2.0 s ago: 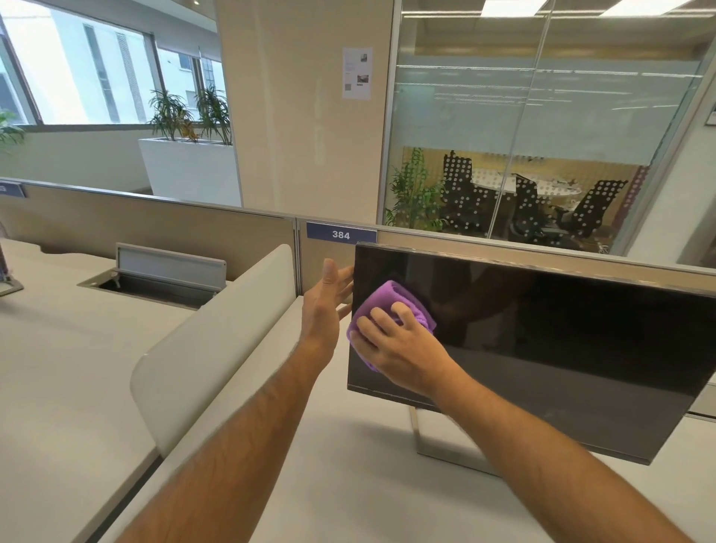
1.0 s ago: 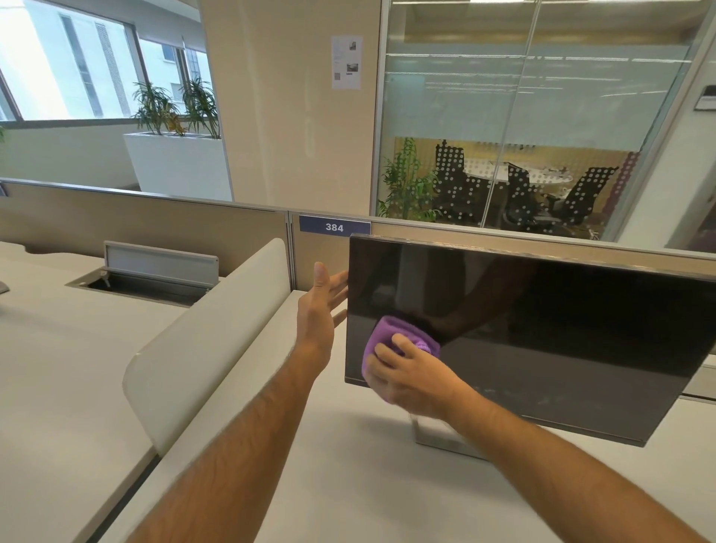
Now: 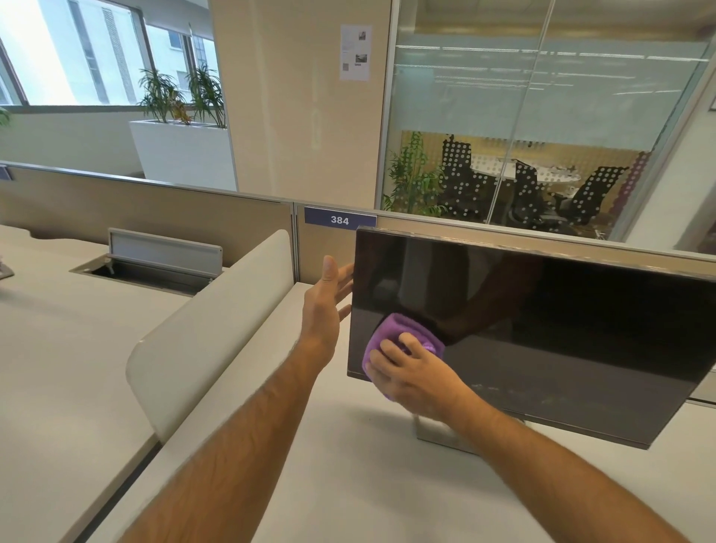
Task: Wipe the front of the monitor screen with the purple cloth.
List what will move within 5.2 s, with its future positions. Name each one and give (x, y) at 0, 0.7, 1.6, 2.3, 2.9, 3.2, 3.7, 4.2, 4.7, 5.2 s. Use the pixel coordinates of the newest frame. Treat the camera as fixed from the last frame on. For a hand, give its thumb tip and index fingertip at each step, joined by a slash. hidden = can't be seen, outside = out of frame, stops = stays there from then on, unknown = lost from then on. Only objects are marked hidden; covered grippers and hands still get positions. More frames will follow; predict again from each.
purple cloth: (402, 347) (438, 356) (472, 370) (499, 391) (526, 390) (542, 384) (533, 394) (553, 412) (574, 400) (611, 430)
left hand: (333, 261)/(359, 260) (337, 262)/(359, 260) (342, 262)/(360, 260) (348, 262)/(358, 258) (351, 262)/(357, 260) (352, 263)/(356, 260) stops
right hand: (405, 389)/(377, 363) (440, 402)/(412, 377) (474, 411)/(446, 382) (505, 430)/(475, 401) (535, 442)/(502, 414) (547, 433)/(516, 397) (539, 449)/(507, 411) (565, 462)/(532, 429) (586, 461)/(553, 417) (639, 501)/(591, 449)

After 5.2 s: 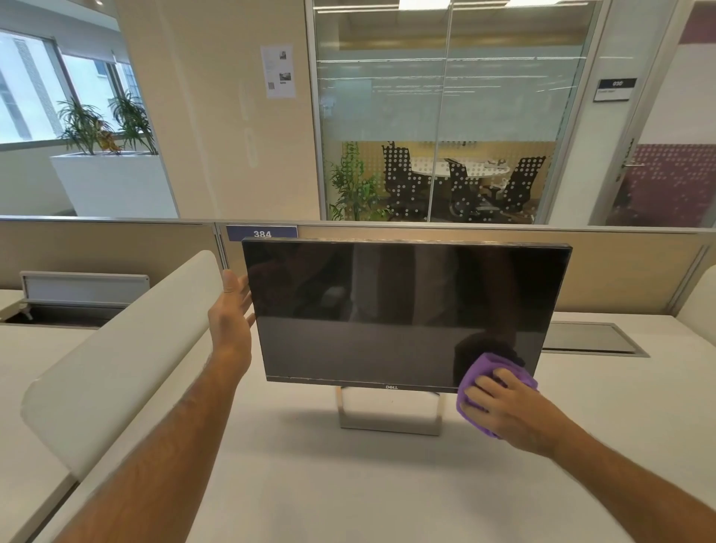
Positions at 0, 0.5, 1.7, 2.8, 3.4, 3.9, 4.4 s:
purple cloth: (494, 386) (513, 402) (440, 416) (527, 276) (486, 279) (409, 289) (475, 395)
left hand: (232, 272)/(247, 270) (230, 273)/(246, 270) (436, 422)/(428, 404) (246, 315)/(247, 314) (242, 309)/(247, 309) stops
right hand: (519, 442)/(479, 406) (532, 448)/(496, 404) (452, 415)/(464, 379) (509, 298)/(527, 257) (462, 309)/(475, 266) (406, 323)/(394, 291) (478, 439)/(469, 393)

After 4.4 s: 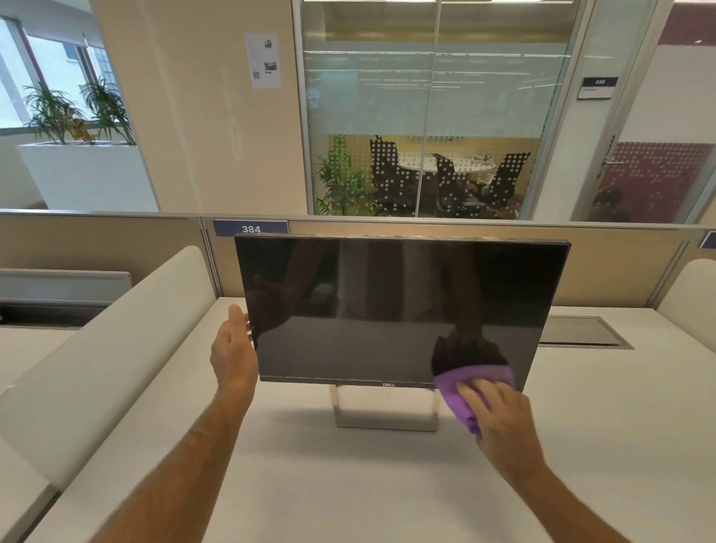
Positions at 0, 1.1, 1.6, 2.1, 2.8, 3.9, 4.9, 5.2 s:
purple cloth: (472, 391) (494, 399) (402, 397) (355, 397) (271, 391) (386, 419) (425, 427) (412, 427)
left hand: (233, 308)/(239, 312) (231, 314)/(250, 321) stops
right hand: (475, 435)/(466, 389) (480, 410)/(499, 399) (399, 416)/(406, 389) (347, 411)/(359, 384) (262, 408)/(279, 375) (405, 483)/(393, 431) (431, 437)/(430, 407) (418, 455)/(413, 421)

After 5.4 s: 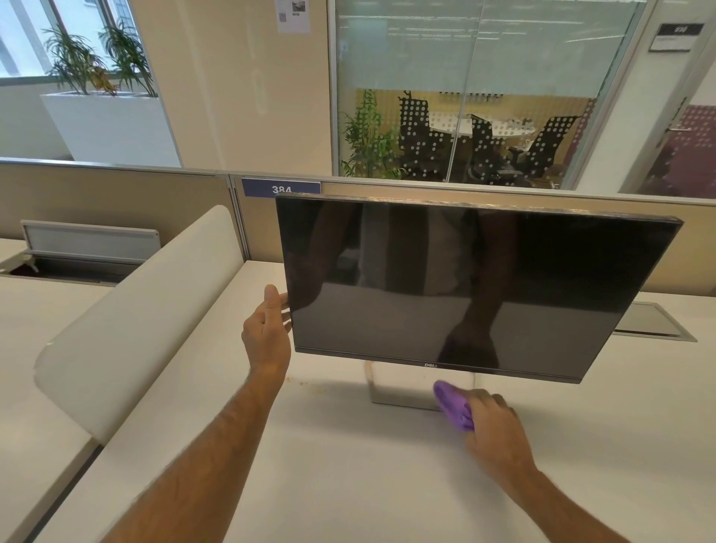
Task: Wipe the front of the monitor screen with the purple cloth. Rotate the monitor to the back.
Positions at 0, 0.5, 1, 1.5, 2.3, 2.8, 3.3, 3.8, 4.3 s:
purple cloth: (454, 404) (403, 411) (381, 388) (353, 378) (369, 397) (403, 414) (447, 407) (506, 428) (594, 531)
right hand: (459, 431)/(463, 396) (411, 428)/(411, 387) (387, 412)/(387, 375) (378, 405)/(369, 365) (383, 416)/(369, 399) (405, 435)/(394, 406) (450, 431)/(453, 399) (496, 419)/(488, 407) (567, 506)/(572, 501)

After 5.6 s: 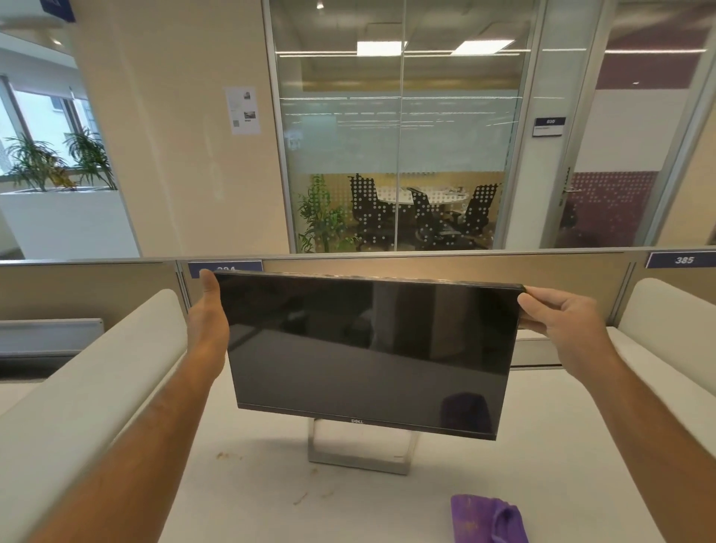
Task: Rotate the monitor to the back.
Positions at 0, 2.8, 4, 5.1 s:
black Dell monitor: (365, 353) (364, 376) (359, 337) (381, 333)
left hand: (202, 271)/(223, 285) (420, 387)/(422, 389) (215, 301)/(209, 295) (237, 270)/(230, 265)
right hand: (524, 295)/(520, 288) (357, 276)/(347, 271) (369, 269)/(378, 268) (382, 270)/(402, 268)

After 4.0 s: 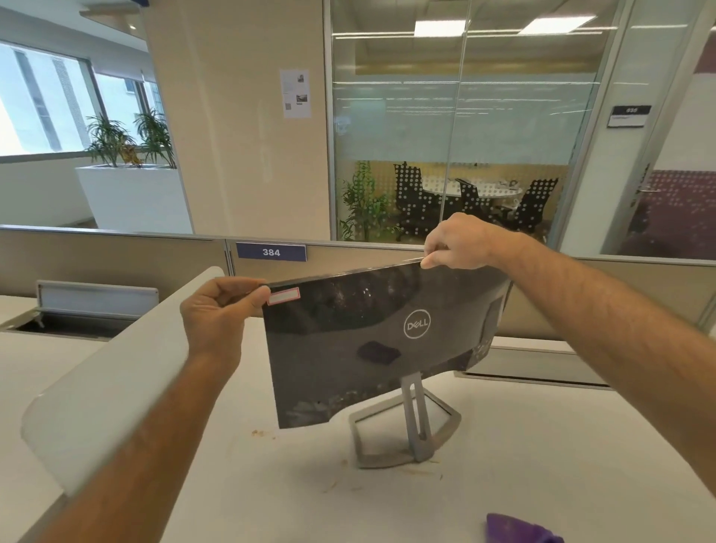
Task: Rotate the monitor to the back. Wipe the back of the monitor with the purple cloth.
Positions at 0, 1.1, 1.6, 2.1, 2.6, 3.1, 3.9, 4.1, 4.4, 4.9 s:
purple cloth: (520, 533) (520, 533) (520, 533) outside (511, 542) (491, 529) (435, 510) (450, 530) (451, 540) (445, 505)
black Dell monitor: (403, 336) (426, 333) stops
left hand: (262, 286)/(257, 278) (284, 255)/(277, 249) (340, 413)/(326, 389) outside/(346, 479) outside/(401, 488) (447, 508)/(445, 477) (383, 423)/(403, 428) (395, 425)/(419, 436) (427, 466)/(386, 430) (422, 485)/(422, 448)
right hand: (419, 264)/(429, 264) (434, 266)/(456, 266) (472, 421)/(486, 390) outside (458, 509)/(489, 479) (499, 447)/(466, 458) (458, 489)/(451, 468) (439, 486)/(435, 452) (451, 473)/(455, 451) (449, 499)/(446, 455)

